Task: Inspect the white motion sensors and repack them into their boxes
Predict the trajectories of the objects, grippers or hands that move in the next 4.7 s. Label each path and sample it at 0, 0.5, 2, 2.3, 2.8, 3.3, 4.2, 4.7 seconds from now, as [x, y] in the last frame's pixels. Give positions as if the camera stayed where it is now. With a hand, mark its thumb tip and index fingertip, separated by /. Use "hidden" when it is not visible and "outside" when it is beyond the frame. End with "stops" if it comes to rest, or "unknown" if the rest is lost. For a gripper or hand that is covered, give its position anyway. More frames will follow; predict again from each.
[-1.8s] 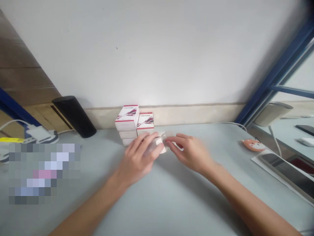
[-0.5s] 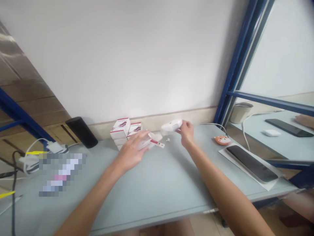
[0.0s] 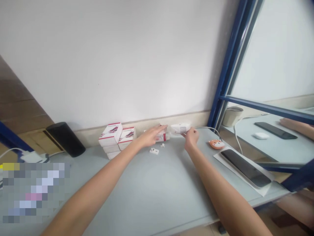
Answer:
red and white sensor box: [160, 136] [152, 139] stops
white motion sensor: [180, 129] [152, 149] [144, 153] [140, 154] [140, 156] [140, 155] [149, 164] [147, 166]
clear plastic bag: [181, 129] [154, 147] [142, 142] [161, 127] [152, 132] stops
left hand: [159, 139]/[167, 126] [151, 161]/[149, 150] [137, 151]/[144, 151] [135, 152]/[142, 149] [136, 152]/[143, 151] [137, 155]/[141, 147] [144, 158]/[153, 152] [143, 158]/[154, 158]
right hand: [190, 128]/[189, 130] [162, 134]/[164, 138] [145, 120]/[149, 123] [163, 114]/[164, 112] [151, 125]/[154, 127] [150, 136]/[150, 137] [175, 122]/[174, 126] [191, 118]/[192, 124]

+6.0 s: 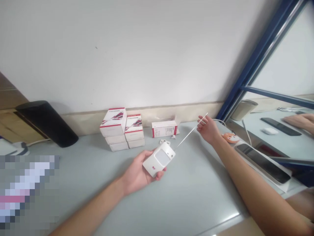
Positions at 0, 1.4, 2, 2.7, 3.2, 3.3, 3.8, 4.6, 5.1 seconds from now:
white motion sensor: [159, 159] [153, 158] [152, 155] [143, 147] [137, 146] [136, 146] [133, 143] [147, 153] [149, 153]
clear plastic bag: [163, 119] [163, 119] [163, 119] [160, 122] [158, 124] [157, 124] [162, 121] [164, 129] [161, 127]
left hand: [154, 153]/[163, 154] [150, 151]/[157, 151] [149, 150]/[157, 150] [138, 145]/[147, 141] [133, 143]/[140, 137] [131, 142]/[139, 137] [127, 140]/[136, 135] [142, 149]/[148, 147] [144, 150]/[147, 140]
right hand: [204, 114]/[200, 118] [180, 125]/[179, 128] [163, 145]/[161, 146] [165, 125]/[164, 127] [158, 122]/[158, 122] [157, 123]/[157, 126] [169, 117]/[167, 118] [176, 127]/[170, 128] [171, 133]/[165, 133]

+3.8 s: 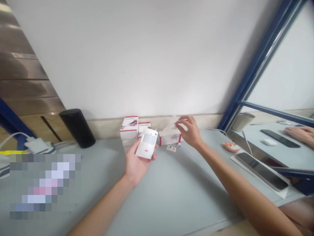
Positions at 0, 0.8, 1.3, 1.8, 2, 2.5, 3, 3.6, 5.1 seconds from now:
white motion sensor: [147, 144] [158, 152] [160, 153] [158, 152] [158, 152] [161, 150] [162, 149] [163, 149] [164, 153]
clear plastic bag: [170, 127] [172, 134] [169, 132] [165, 131] [163, 131] [162, 135] [162, 138] [163, 144] [165, 150]
left hand: [143, 140]/[149, 137] [155, 149]/[159, 148] [156, 149]/[157, 142] [154, 147]/[158, 144] [154, 147]/[157, 144] [155, 152]/[155, 143] [159, 153]/[159, 146] [161, 157]/[157, 141] [163, 162]/[163, 150]
right hand: [176, 124]/[174, 125] [182, 132]/[177, 133] [178, 137]/[173, 137] [174, 139]/[174, 134] [167, 141]/[163, 146] [166, 147]/[166, 146] [166, 155]/[162, 153] [166, 161]/[163, 153] [166, 163]/[164, 155]

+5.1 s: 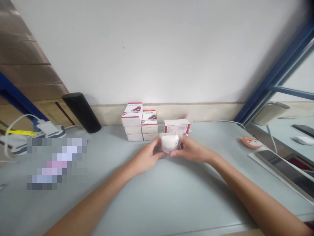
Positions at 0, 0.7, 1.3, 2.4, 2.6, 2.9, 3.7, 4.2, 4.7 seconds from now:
white motion sensor: [170, 143] [170, 141] [169, 141] [158, 132] [156, 131] [157, 133] [164, 141] [162, 142] [160, 138]
clear plastic bag: [170, 140] [170, 140] [168, 139] [159, 132] [158, 130] [157, 132] [164, 141] [162, 142] [160, 137]
left hand: [167, 152]/[169, 140] [167, 150]/[166, 143] [171, 153]/[168, 139] [152, 128]/[154, 123] [151, 129]/[153, 121] [157, 133]/[154, 123] [164, 148]/[160, 134] [152, 130]/[165, 132] [153, 130]/[157, 142]
right hand: [170, 154]/[169, 146] [171, 150]/[169, 143] [169, 154]/[167, 147] [176, 132]/[174, 132] [183, 125]/[175, 124] [171, 135]/[171, 138] [177, 132]/[182, 137] [175, 135]/[178, 142] [176, 136]/[179, 141]

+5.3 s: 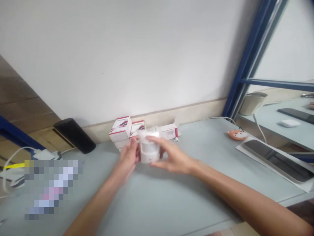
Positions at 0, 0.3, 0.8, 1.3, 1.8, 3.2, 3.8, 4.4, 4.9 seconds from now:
red and white sensor box: [168, 132] [169, 132] [160, 136] [152, 163] [150, 155] [150, 156] [148, 149] [153, 157] [152, 155]
white motion sensor: [150, 147] [199, 107] [177, 116] [143, 151] [142, 149] [143, 152] hidden hidden hidden
clear plastic bag: [150, 144] [200, 105] [178, 113] [143, 148] [142, 148] [143, 151] hidden hidden hidden
white mounting bracket: hidden [169, 145] [169, 145] [169, 145] [169, 145] [169, 145] [168, 128] [157, 140] [146, 153]
left hand: [138, 137]/[146, 141] [174, 131]/[170, 123] [168, 128]/[163, 121] [146, 164]/[144, 152] [142, 158]/[128, 141] [145, 161]/[133, 155] [143, 157]/[138, 152] [149, 162]/[145, 160] [146, 163]/[128, 153]
right hand: [152, 166]/[147, 137] [188, 118]/[201, 100] [174, 125]/[180, 105] [153, 165]/[140, 153] [175, 139]/[171, 137] [168, 136]/[167, 131] [167, 137]/[165, 130] [160, 153]/[149, 156] [155, 155]/[147, 147]

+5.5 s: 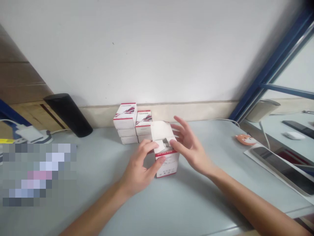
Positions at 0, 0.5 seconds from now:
left hand: [160, 158]/[160, 148] [160, 155]/[153, 140]
right hand: [172, 140]/[172, 119] [173, 143]/[169, 140]

